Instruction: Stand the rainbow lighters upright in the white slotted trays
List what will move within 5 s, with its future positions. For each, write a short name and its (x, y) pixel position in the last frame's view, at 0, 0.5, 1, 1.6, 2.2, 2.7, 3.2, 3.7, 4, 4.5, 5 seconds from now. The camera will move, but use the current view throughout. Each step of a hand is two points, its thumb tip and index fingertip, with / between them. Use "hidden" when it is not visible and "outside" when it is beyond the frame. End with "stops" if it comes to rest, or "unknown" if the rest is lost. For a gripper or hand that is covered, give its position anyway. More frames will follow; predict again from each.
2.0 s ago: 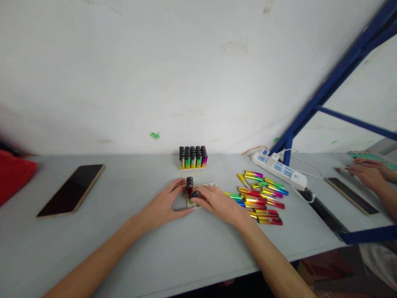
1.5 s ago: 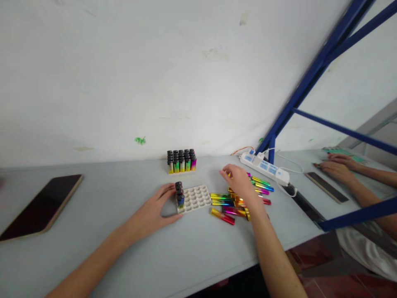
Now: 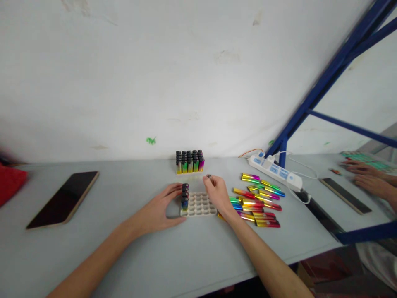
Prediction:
white slotted tray: (199, 204) (199, 199) (197, 199) (198, 193) (201, 196) (199, 203) (199, 203) (199, 204) stops
silver and gold lighter: (210, 179) (211, 178) (203, 193) (192, 203) (183, 205) stops
purple and gold lighter: (250, 177) (250, 177) (250, 177) (250, 177) (250, 177) (248, 169) (213, 167) (211, 178) (211, 180) (205, 182) (194, 188)
left hand: (183, 216)/(186, 193) (187, 213)/(186, 192) (190, 211)/(187, 190) (190, 211)/(188, 191) (189, 209)/(187, 190) (182, 212)/(186, 193) (187, 215)/(187, 194) stops
right hand: (200, 174)/(208, 189) (204, 174)/(211, 187) (198, 182)/(207, 193) (188, 207)/(192, 206) (248, 171)/(244, 170) (241, 170)/(247, 173) (218, 155)/(214, 164) (204, 169)/(203, 180) (199, 172)/(207, 188) (196, 175)/(199, 187) (186, 186)/(196, 194)

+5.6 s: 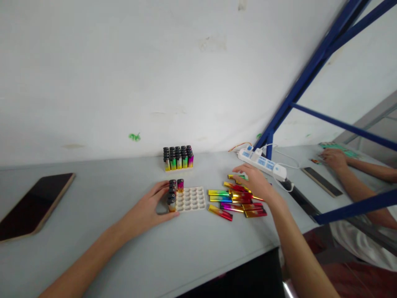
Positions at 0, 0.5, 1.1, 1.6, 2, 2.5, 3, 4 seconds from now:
green and gold lighter: (236, 176) (235, 171) (195, 164) (195, 171) (189, 174) (181, 190) (177, 186) (177, 186)
red and gold lighter: hidden hidden (233, 187) (233, 187) (233, 187) (233, 187) (233, 187) (210, 156)
right hand: (232, 176)/(229, 175) (228, 172)/(229, 173) (194, 155)/(195, 167) (190, 167)/(197, 181) (185, 173)/(192, 184) (174, 192)/(181, 195) (184, 187)/(192, 188) (208, 152)/(210, 151)

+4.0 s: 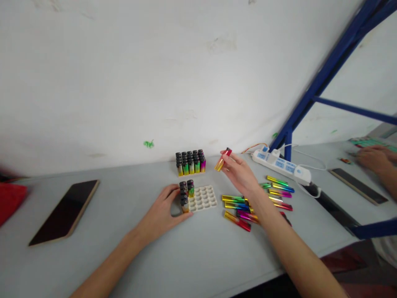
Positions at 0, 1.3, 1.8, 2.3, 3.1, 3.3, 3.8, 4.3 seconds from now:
red and gold lighter: (223, 160) (203, 184) (196, 193) (192, 195) stops
green and gold lighter: (277, 180) (277, 180) (277, 180) (277, 180) (277, 178) (272, 171) (215, 169) (216, 178)
right hand: (221, 156)/(223, 154) (200, 183)/(202, 192) (191, 196)/(193, 196) (188, 196)/(193, 194) (270, 178)/(269, 179) (262, 169)/(266, 172) (210, 164)/(213, 168) (203, 172)/(211, 186)

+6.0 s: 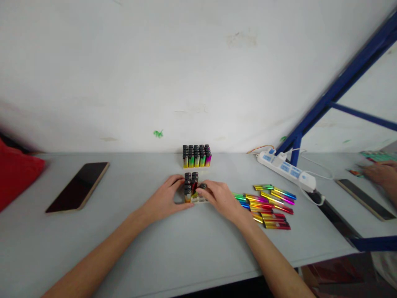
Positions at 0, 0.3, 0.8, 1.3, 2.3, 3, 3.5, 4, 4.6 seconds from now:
green and gold lighter: (263, 187) (263, 187) (263, 187) (243, 166) (224, 170) (218, 177) (200, 193) (192, 195) (192, 195)
blue and gold lighter: (284, 193) (284, 193) (284, 193) (284, 193) (284, 193) (284, 193) (284, 193) (284, 193) (277, 187)
red and gold lighter: (277, 225) (277, 225) (277, 225) (277, 225) (277, 225) (277, 225) (277, 225) (270, 221) (263, 217)
right hand: (193, 189)/(200, 196) (188, 195)/(196, 196) (260, 186)/(252, 181) (235, 167)/(233, 164) (215, 165)/(217, 180) (207, 173)/(213, 185) (190, 199)/(197, 198) (222, 184)/(226, 193) (254, 202)/(253, 188)

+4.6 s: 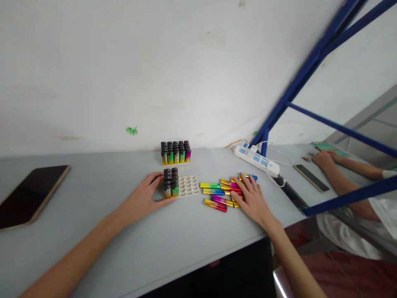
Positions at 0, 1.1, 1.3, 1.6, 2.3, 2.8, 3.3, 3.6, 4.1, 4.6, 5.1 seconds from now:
magenta and gold lighter: (253, 183) (253, 183) (231, 170) (233, 170) (203, 154) (187, 171) (187, 166) (181, 169) (178, 173) stops
purple and gold lighter: (222, 200) (211, 199) stops
blue and gold lighter: (250, 176) (235, 167) stops
red and gold lighter: (239, 204) (232, 198) stops
right hand: (232, 192)/(231, 179) (241, 171)/(238, 161) (235, 174)/(232, 166) (237, 173)/(235, 171) (205, 146)/(204, 150) (188, 157)/(194, 181) (188, 158)/(184, 171) (182, 164)/(183, 169) (170, 178)/(176, 176) (218, 173)/(217, 172) (214, 180)/(218, 178)

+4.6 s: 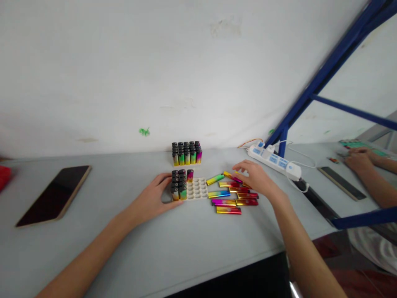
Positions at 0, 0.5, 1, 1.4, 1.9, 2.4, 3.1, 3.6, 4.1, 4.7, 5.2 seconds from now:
red and gold lighter: (229, 184) (226, 180) (212, 162) (204, 176) (204, 172) (193, 179) (189, 176) stops
green and gold lighter: (215, 179) (215, 179) (215, 179) (215, 179) (215, 179) (215, 179) (215, 179) (220, 172) (212, 165) (205, 174) (194, 185)
right hand: (230, 174)/(230, 173) (227, 181)/(231, 180) (211, 151)/(210, 158) (194, 175)/(205, 184) (197, 172)/(201, 181) (190, 183)/(192, 185) (227, 168)/(226, 168) (218, 174)/(218, 172) (208, 156)/(207, 162) (197, 172)/(206, 182) (191, 179)/(201, 188)

